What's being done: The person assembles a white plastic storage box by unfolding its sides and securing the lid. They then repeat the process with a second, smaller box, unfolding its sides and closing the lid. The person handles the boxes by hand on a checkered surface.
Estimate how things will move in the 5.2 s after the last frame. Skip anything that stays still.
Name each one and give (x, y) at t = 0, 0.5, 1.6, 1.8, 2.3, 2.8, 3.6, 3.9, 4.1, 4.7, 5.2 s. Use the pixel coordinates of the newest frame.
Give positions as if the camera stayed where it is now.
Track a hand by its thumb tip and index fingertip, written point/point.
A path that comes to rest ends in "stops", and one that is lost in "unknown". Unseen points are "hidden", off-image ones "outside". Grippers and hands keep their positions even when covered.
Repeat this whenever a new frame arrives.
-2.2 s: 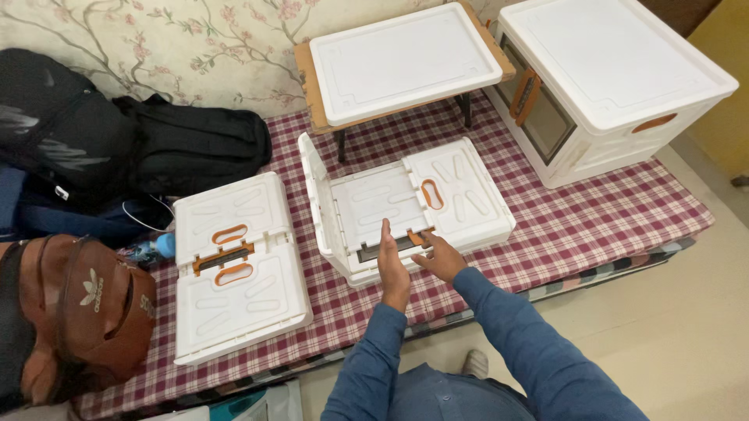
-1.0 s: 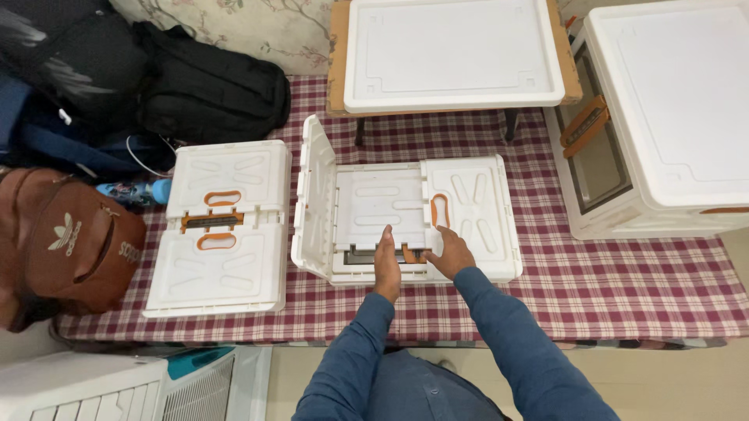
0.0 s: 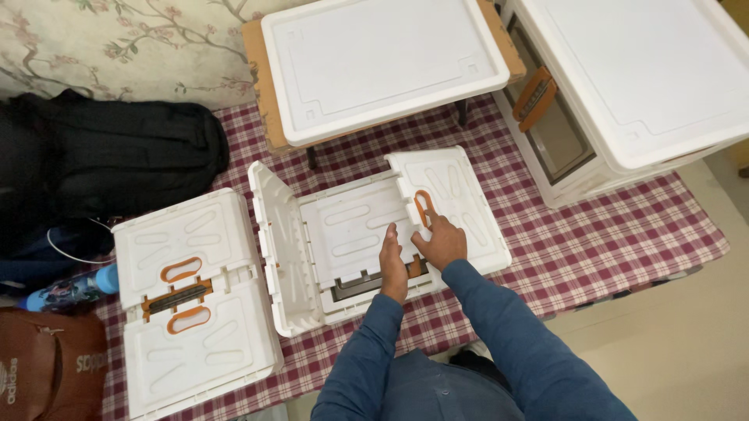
white folding storage box with brown doors: (386, 236) (380, 239) (398, 231) (400, 231) (400, 231) (408, 229) (404, 226) (400, 222) (397, 221) (393, 207) (396, 207)
left hand: (389, 234)/(393, 223) (431, 226)/(430, 212) (432, 231)/(426, 218) (410, 243)/(406, 232) (361, 261)/(361, 251) (347, 255)/(351, 245) (308, 210)/(298, 197) (305, 208)/(282, 197) (297, 205)/(268, 193) (298, 204)/(285, 192) (324, 194)/(304, 172)
right hand: (414, 235)/(427, 211) (458, 214)/(462, 192) (531, 182)/(536, 164) (484, 199)/(484, 182) (406, 275)/(401, 248) (400, 273)/(392, 261) (381, 205)/(370, 197) (366, 177)/(361, 173) (361, 163)/(357, 161) (354, 143)/(351, 141) (376, 143)/(380, 116)

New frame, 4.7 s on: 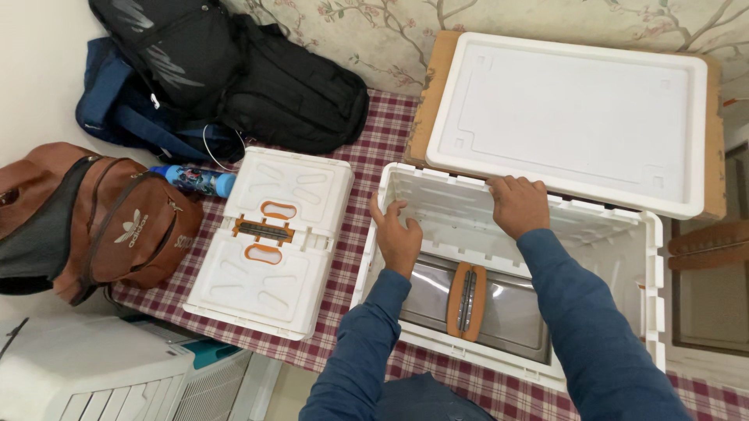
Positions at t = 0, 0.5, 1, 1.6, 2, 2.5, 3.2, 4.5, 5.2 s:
white folding storage box with brown doors: (501, 275) (502, 273) (485, 286) (493, 279) (488, 292) (482, 306) (502, 287) (505, 363) (502, 358)
left hand: (410, 220)/(404, 203) (441, 226)/(434, 198) (540, 240)/(544, 203) (505, 253)/(507, 220) (464, 273)/(457, 252) (449, 278)/(451, 254) (462, 281)/(465, 252) (451, 412)/(451, 386) (449, 413)/(450, 386)
right hand: (494, 189)/(491, 186) (516, 200)/(536, 177) (609, 245)/(677, 218) (568, 238)/(606, 210) (487, 281)/(498, 260) (480, 281)/(490, 266) (500, 285)/(513, 268) outside/(523, 403) outside/(520, 409)

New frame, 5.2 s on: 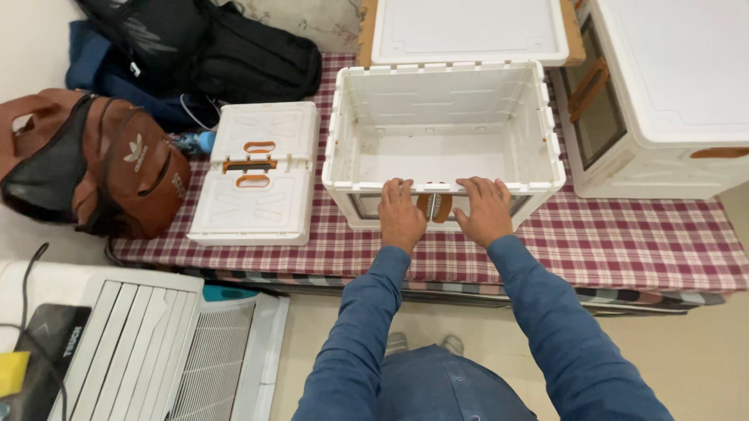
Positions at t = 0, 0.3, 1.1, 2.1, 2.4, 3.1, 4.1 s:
left hand: (413, 208)/(409, 181) (413, 211)/(410, 179) (412, 206)/(407, 177) (352, 196)/(317, 172) (373, 199)/(345, 172) (479, 206)/(481, 171) (467, 211)/(475, 171)
right hand: (455, 211)/(460, 181) (453, 207)/(459, 181) (426, 195)/(423, 170) (360, 200)/(350, 170) (395, 183)/(402, 153) (548, 197)/(576, 176) (511, 191)/(535, 174)

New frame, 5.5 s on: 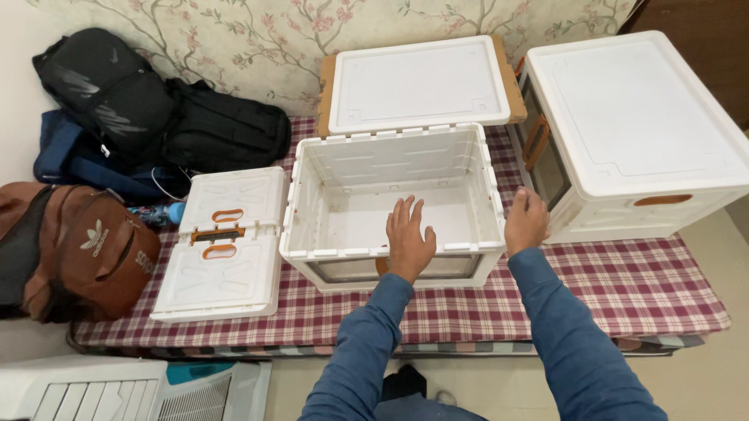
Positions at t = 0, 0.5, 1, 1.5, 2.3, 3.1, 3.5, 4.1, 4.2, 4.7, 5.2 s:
white rectangular plastic lid: (418, 83) (418, 83) (418, 83) (417, 80) (404, 80) (391, 128) (395, 161) (399, 163) (399, 163) (393, 179) (395, 186)
left hand: (428, 229)/(420, 201) (427, 174)/(422, 150) (414, 147)/(409, 124) (410, 136)/(403, 119) (404, 125)/(393, 133) (382, 157)/(378, 158) (393, 193)/(388, 194) (397, 199)/(390, 202) (393, 201)/(389, 202) (385, 225)/(382, 227) (388, 245)/(388, 246)
right hand: (518, 195)/(519, 192) (497, 160)/(505, 154) (482, 131)/(479, 113) (476, 126)/(475, 111) (461, 118)/(462, 101) (459, 176)/(462, 158) (480, 213)/(483, 193) (491, 212)/(493, 193) (488, 219)/(491, 200) (476, 250)/(479, 230) (476, 258)/(481, 238)

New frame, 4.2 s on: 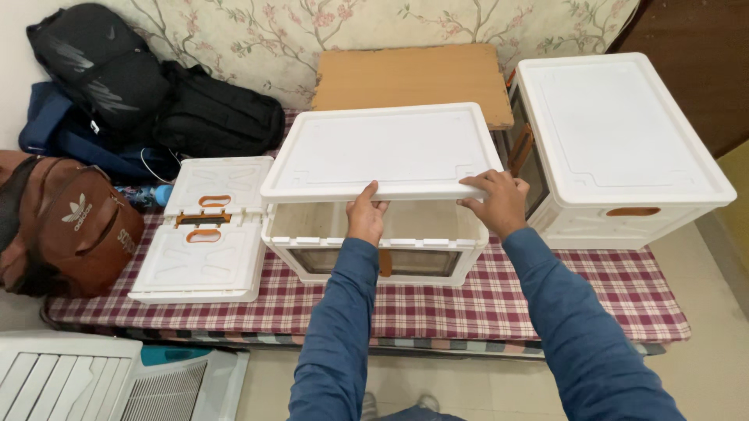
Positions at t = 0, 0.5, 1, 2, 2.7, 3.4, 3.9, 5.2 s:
white rectangular plastic lid: (383, 150) (376, 164) (377, 172) stops
left hand: (374, 184)/(371, 186) (365, 207)/(363, 209) (367, 226)/(367, 228) (386, 246)/(368, 231) (434, 241)/(437, 227) (432, 240)/(435, 225) (430, 238)/(434, 224) (442, 248)/(438, 229)
right hand: (461, 204)/(464, 187) (447, 233)/(452, 215) (447, 241)/(453, 223) (452, 247)/(453, 228) (481, 242)/(490, 215) (486, 224)/(486, 213) stops

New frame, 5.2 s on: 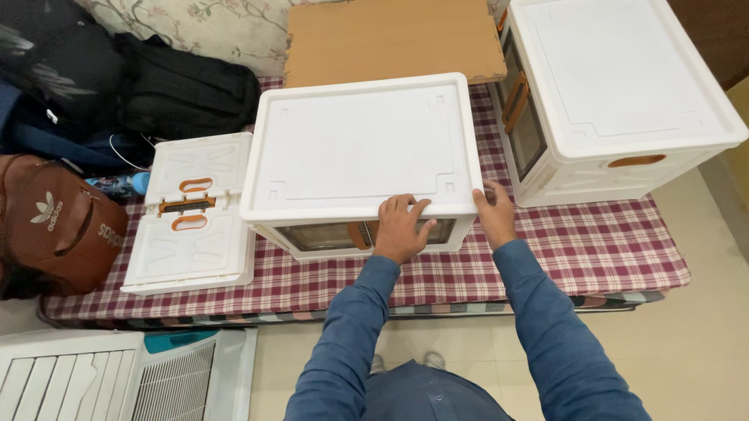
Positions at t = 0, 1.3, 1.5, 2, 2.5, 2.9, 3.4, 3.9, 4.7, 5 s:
white rectangular plastic lid: (362, 145) (355, 165) (360, 165) (357, 164) (356, 163) (358, 154) (360, 152) (360, 151) (360, 130) (356, 131)
left hand: (432, 222)/(426, 202) (413, 86)/(409, 73) (420, 88)/(409, 82) (421, 91)/(408, 83) (410, 95)/(403, 73) (417, 136)/(409, 117) (429, 191)/(420, 179) (363, 222)/(330, 220) (370, 198)/(335, 214) (373, 186)/(336, 202)
right hand: (476, 191)/(480, 181) (448, 88)/(452, 89) (447, 85)/(455, 87) (438, 88)/(448, 83) (438, 94)/(450, 83) (443, 112)/(454, 115) (452, 153)/(472, 151) (463, 160)/(474, 164) (460, 134)/(470, 126) (463, 134)/(468, 131)

